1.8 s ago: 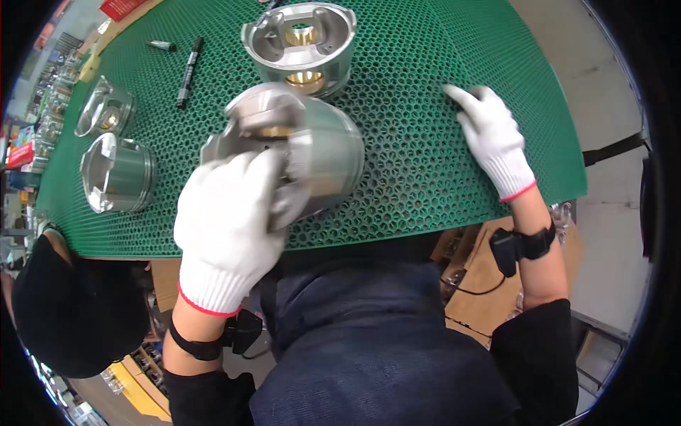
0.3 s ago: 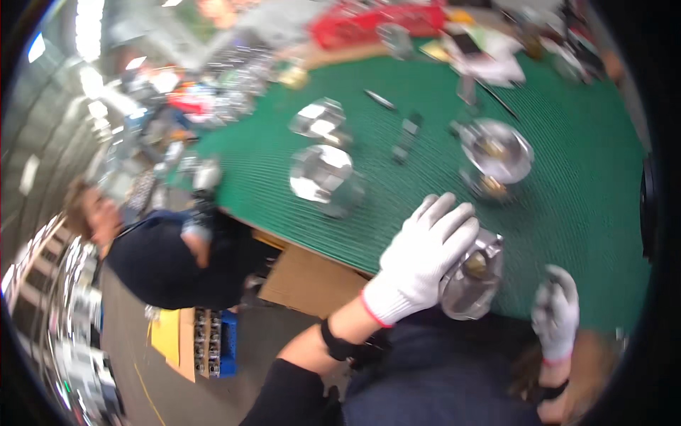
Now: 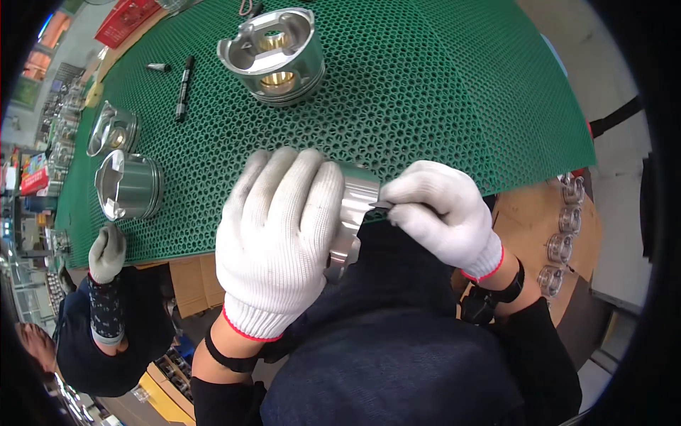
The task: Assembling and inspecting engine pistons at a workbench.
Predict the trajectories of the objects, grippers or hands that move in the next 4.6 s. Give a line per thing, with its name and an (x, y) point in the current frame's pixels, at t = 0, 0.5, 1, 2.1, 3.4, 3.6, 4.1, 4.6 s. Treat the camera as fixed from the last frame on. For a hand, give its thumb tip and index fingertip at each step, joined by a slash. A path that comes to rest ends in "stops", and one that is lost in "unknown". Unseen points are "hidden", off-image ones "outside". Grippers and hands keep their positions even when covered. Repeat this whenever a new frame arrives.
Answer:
aluminum piston: (335, 216) (344, 185) (241, 187) (330, 192) (102, 202) stops
aluminum piston: (273, 56) (273, 56) (273, 56) (273, 56) (273, 56) (270, 61) (242, 215) (242, 206)
thin metal deburring tool: (383, 204) (371, 216) hidden (355, 165) hidden hidden (474, 127) (473, 142)
left hand: (336, 215)/(332, 165) (339, 140)/(342, 107) (212, 178)/(203, 137) (318, 178)/(325, 126) (253, 100)/(266, 48) (276, 76)/(273, 61) (245, 242)/(229, 228) (250, 235)/(235, 213)
right hand: (395, 214)/(383, 203) (397, 218)/(385, 204) (465, 223)/(442, 214) (365, 174)/(357, 183) unknown

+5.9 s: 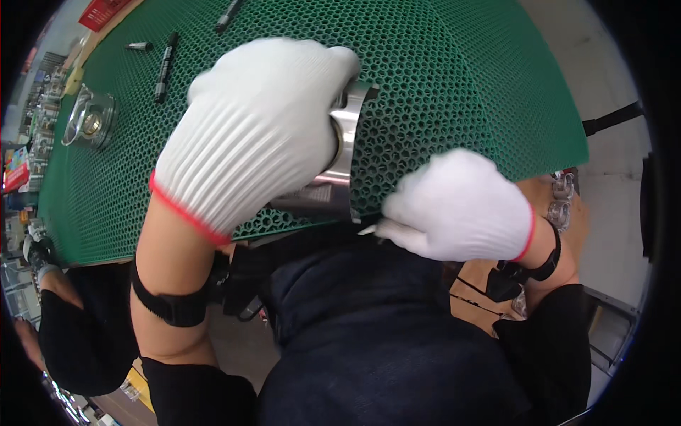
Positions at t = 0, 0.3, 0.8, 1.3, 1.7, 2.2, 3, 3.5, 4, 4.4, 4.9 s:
aluminum piston: (328, 160) (214, 174) (248, 152) (359, 163) (348, 159) (85, 198) (76, 205) stops
aluminum piston: hidden hidden hidden hidden hidden hidden hidden hidden hidden (501, 322) (439, 348)
aluminum piston: hidden hidden hidden hidden hidden hidden hidden hidden hidden (520, 320) (468, 351)
thin metal deburring tool: (371, 229) (380, 231) (398, 235) (386, 173) (429, 90) (445, 54) (450, 67) stops
left hand: (307, 103)/(321, 66) (231, 204)/(159, 156) (246, 155)/(220, 103) (341, 137)/(349, 90) (324, 117)/(328, 90) (91, 201)/(79, 204) (282, 319)/(274, 307) (263, 297)/(258, 290) (256, 277)/(244, 269) (250, 252)/(240, 244) (226, 241)/(220, 231)
right hand: (388, 227)/(415, 216) (407, 241)/(402, 246) (415, 228)/(398, 248) (379, 190)/(386, 190) (418, 148)/(410, 140) (457, 108)/(442, 80) (468, 143)/(458, 114) (452, 139)/(447, 111) (440, 159)/(452, 127) (555, 271)/(561, 262) (443, 355)/(462, 343)

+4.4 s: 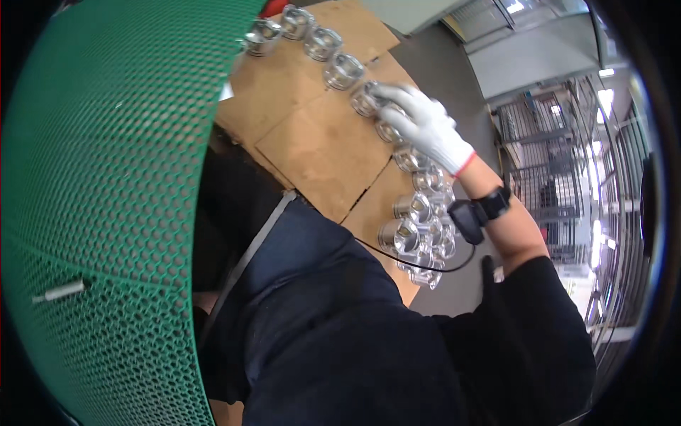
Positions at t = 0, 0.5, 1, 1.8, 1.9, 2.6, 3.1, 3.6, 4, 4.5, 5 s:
aluminum piston: (400, 236) (396, 237) (388, 217) (125, 415) (125, 415) outside outside outside outside (158, 393) outside
aluminum piston: (414, 208) (415, 208) (410, 186) hidden hidden hidden hidden hidden hidden hidden hidden
thin metal deburring tool: (62, 291) (62, 291) (62, 291) (62, 291) (62, 291) (84, 315) (65, 280) (118, 362) (185, 421) (217, 420) (226, 402)
left hand: (246, 386)/(238, 388) (234, 405)/(226, 405) (247, 408)/(233, 404) outside outside outside outside outside outside (109, 403)/(88, 377) outside
right hand: (386, 120)/(380, 100) (406, 236)/(404, 210) (400, 207)/(400, 192) unknown

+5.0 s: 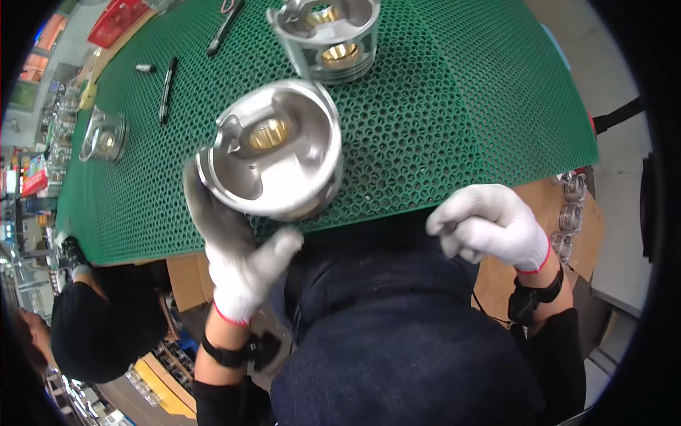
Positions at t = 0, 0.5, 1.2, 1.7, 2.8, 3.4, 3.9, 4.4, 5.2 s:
aluminum piston: (272, 149) (322, 148) (386, 164) (141, 183) (110, 189) stops
aluminum piston: (326, 38) (326, 38) (326, 38) (326, 38) (269, 200) (261, 165) (260, 185) (281, 186) (360, 179)
thin metal deburring tool: (447, 226) (456, 197) (404, 208) (472, 134) hidden hidden hidden hidden (378, 172)
left hand: (304, 241)/(184, 160) (299, 137)/(279, 81) (387, 114)/(388, 83) (108, 188)/(111, 172) (268, 231)/(259, 213) (258, 198)/(250, 176) (245, 213)/(241, 191) (263, 228)/(258, 203) (352, 165)/(360, 104)
right hand: (457, 232)/(433, 222) (458, 200)/(441, 221) (418, 208)/(440, 201) (472, 134)/(479, 137) (478, 129)/(480, 127) (478, 130)/(479, 129) (478, 133)/(479, 130) (477, 131)/(479, 129) (401, 177)/(400, 180)

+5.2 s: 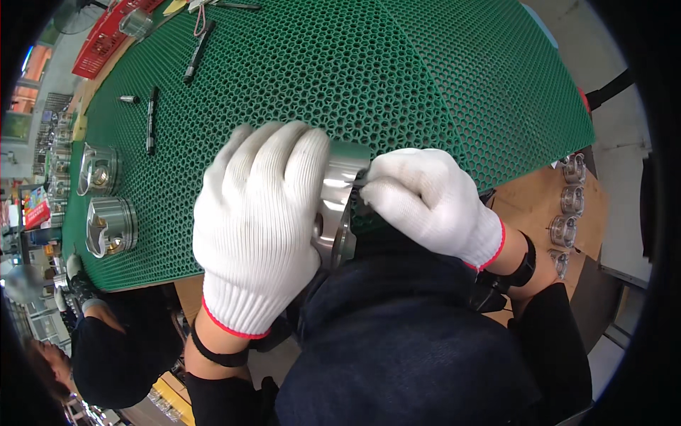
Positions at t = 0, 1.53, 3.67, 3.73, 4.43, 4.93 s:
aluminum piston: (330, 202) (319, 201) hidden hidden (109, 234) (109, 234)
aluminum piston: hidden hidden (448, 373) (448, 373) (441, 369) (509, 327)
aluminum piston: hidden hidden (472, 371) (472, 371) (464, 371) (543, 315)
thin metal deburring tool: (361, 182) (417, 177) (441, 12) stops
right hand: (371, 195)/(373, 197) (416, 183)/(405, 207) (532, 337)/(531, 337) (505, 372)/(503, 375) (443, 371)/(453, 365) (527, 324)/(541, 308)

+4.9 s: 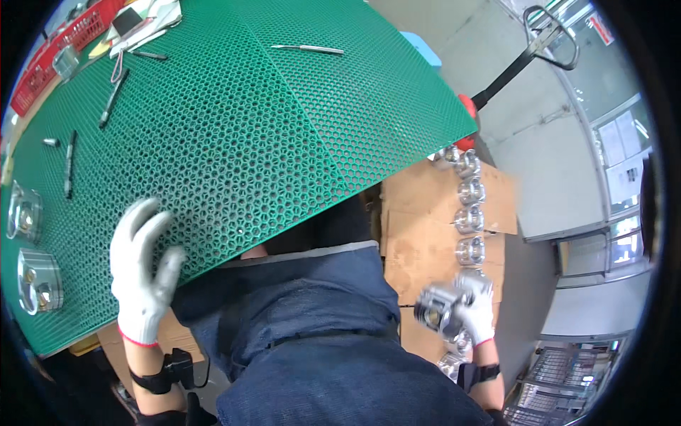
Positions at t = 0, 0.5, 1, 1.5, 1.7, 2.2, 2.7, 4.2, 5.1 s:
aluminum piston: (439, 309) (240, 129) (197, 122) (142, 246) (157, 264) (144, 223) (206, 225) (158, 224) (215, 205)
aluminum piston: (471, 288) (220, 51) (200, 73) stops
thin metal deburring tool: (311, 48) (296, 46) (284, 44) (317, 41) (313, 65) (301, 161) (259, 214) hidden (228, 214)
left hand: (167, 253)/(163, 217) (157, 260)/(143, 233) (207, 181)/(218, 137) (154, 278)/(143, 263) (173, 296)/(164, 274) (152, 251)/(133, 220) (198, 227)/(189, 170) (128, 272)/(91, 241) (208, 171)/(206, 131)
right hand: (459, 302)/(467, 284) (228, 104)/(221, 85) (305, 51)/(289, 41) (331, 48)/(318, 33) (292, 117)/(274, 110) (312, 165)/(285, 157) (275, 221)/(255, 211) (317, 249)/(290, 256) (237, 224)/(247, 218)

